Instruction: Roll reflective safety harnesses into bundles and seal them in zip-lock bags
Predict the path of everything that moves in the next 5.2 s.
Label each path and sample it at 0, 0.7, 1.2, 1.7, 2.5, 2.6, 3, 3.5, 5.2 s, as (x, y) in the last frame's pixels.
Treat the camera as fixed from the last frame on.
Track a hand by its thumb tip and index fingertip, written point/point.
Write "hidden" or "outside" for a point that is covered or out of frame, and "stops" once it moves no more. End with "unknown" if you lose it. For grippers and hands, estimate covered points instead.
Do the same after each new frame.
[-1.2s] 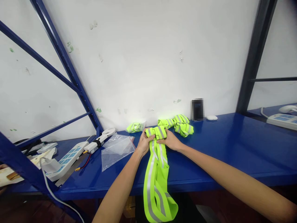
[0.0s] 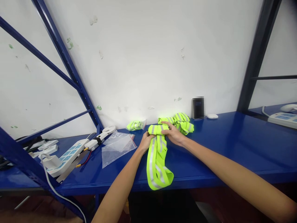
neon yellow reflective harness: (158, 154) (159, 151) (159, 147) (160, 138) (157, 140) (158, 141) (158, 138) (160, 132) (163, 134)
left hand: (157, 134)/(157, 132) (158, 136)/(156, 129) (157, 133)/(156, 127) (164, 141)/(163, 137) (159, 138)/(159, 133) (159, 138)/(159, 133) (158, 135)/(157, 130) (162, 137)/(160, 133) unknown
right hand: (162, 132)/(161, 121) (161, 137)/(160, 128) (161, 134)/(160, 124) (164, 130)/(162, 120) (159, 136)/(156, 123) (160, 137)/(159, 122) (159, 136)/(156, 123) (161, 133)/(164, 116) (163, 125)/(165, 127)

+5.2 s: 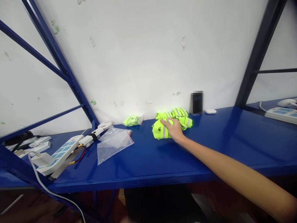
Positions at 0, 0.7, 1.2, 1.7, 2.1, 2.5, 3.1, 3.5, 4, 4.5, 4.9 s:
neon yellow reflective harness: (161, 130) (158, 134) (159, 136) (159, 137) (162, 130) (161, 132) (160, 135) (155, 135) (136, 137) (143, 147) (151, 157)
clear zip-lock bag: (114, 146) (114, 146) (114, 146) (114, 143) (137, 132) (138, 134) (139, 136) (137, 137) (138, 138) (146, 147) (150, 157)
right hand: (161, 120)/(163, 122) (159, 126)/(156, 123) (157, 127)/(156, 128) (157, 126)/(156, 128) (164, 119)/(161, 120) (162, 120)/(160, 123) (162, 122)/(159, 123) (157, 127)/(156, 128) (157, 139)/(151, 137) (155, 132)/(160, 142) (154, 139)/(163, 145)

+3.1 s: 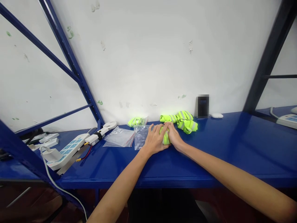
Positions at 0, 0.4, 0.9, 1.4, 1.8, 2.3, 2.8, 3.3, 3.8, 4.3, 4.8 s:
neon yellow reflective harness: (165, 136) (160, 137) (141, 137) (148, 148) (156, 158) (158, 156) (157, 151) (156, 155) stops
clear zip-lock bag: (144, 136) (141, 137) (142, 139) (150, 148) (154, 158) (156, 155) (156, 152) (156, 156) stops
left hand: (169, 144)/(168, 124) (162, 141)/(164, 125) (162, 142)/(163, 126) (170, 143)/(173, 126) (160, 137)/(160, 138) (159, 138)/(157, 136) (156, 131)/(155, 134) (159, 135)/(157, 138) (161, 136)/(160, 140) stops
right hand: (167, 124)/(164, 124) (163, 128)/(161, 130) (162, 140)/(156, 139) (160, 133)/(165, 144) (159, 140)/(167, 147) (161, 140)/(163, 142) (161, 135)/(163, 139) (161, 136)/(161, 139) stops

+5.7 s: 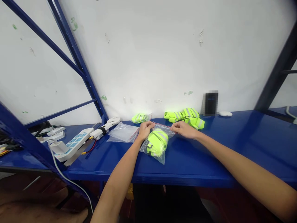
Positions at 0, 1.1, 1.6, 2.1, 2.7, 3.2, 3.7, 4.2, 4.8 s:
neon yellow reflective harness: (157, 142) (153, 116) (148, 117) (144, 119) (146, 118) stops
clear zip-lock bag: (157, 142) (155, 115) (150, 116) (146, 118) (149, 117) stops
neon yellow reflective harness with black buckle: (173, 116) (173, 116) (173, 116) (173, 116) (163, 122) (163, 139) (165, 138) (169, 140) (172, 151)
left hand: (154, 124)/(154, 127) (149, 124)/(152, 122) (143, 129)/(140, 127) (143, 128)/(143, 127) (141, 126)/(141, 128) (152, 124)/(154, 123) (152, 125)/(151, 130) (157, 130)/(157, 129) (157, 125)/(155, 127)
right hand: (170, 129)/(174, 134) (157, 114)/(158, 114) unknown

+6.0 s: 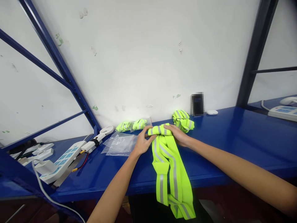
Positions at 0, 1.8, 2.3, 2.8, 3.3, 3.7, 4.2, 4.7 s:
neon yellow reflective harness with black buckle: (169, 167) (165, 170) (165, 168) (163, 168) (167, 171) (164, 172) stops
left hand: (155, 134)/(152, 127) (150, 131)/(149, 136) (149, 131)/(151, 138) (150, 131)/(145, 137) (155, 134)/(148, 130) (153, 132)/(150, 126) (157, 136)/(155, 129) (159, 136)/(157, 132)
right hand: (164, 126)/(160, 127) (166, 134)/(160, 122) (162, 133)/(163, 138) (163, 138)/(161, 136) (163, 126)/(159, 131) (159, 133)/(157, 136) (160, 134)/(158, 128) (164, 134)/(159, 130)

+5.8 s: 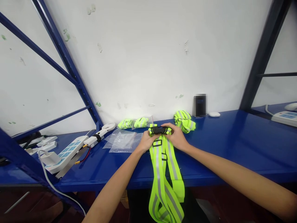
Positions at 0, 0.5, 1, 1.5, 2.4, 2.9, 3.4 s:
neon yellow reflective harness with black buckle: (165, 172) (165, 171) (163, 169) (164, 167) (164, 163) (164, 160) (166, 165)
right hand: (166, 134)/(161, 127) (162, 132)/(161, 127) (162, 130)/(161, 119) (164, 126)/(162, 125) (168, 124)/(169, 120) (170, 122)/(172, 117) (168, 127)/(168, 124)

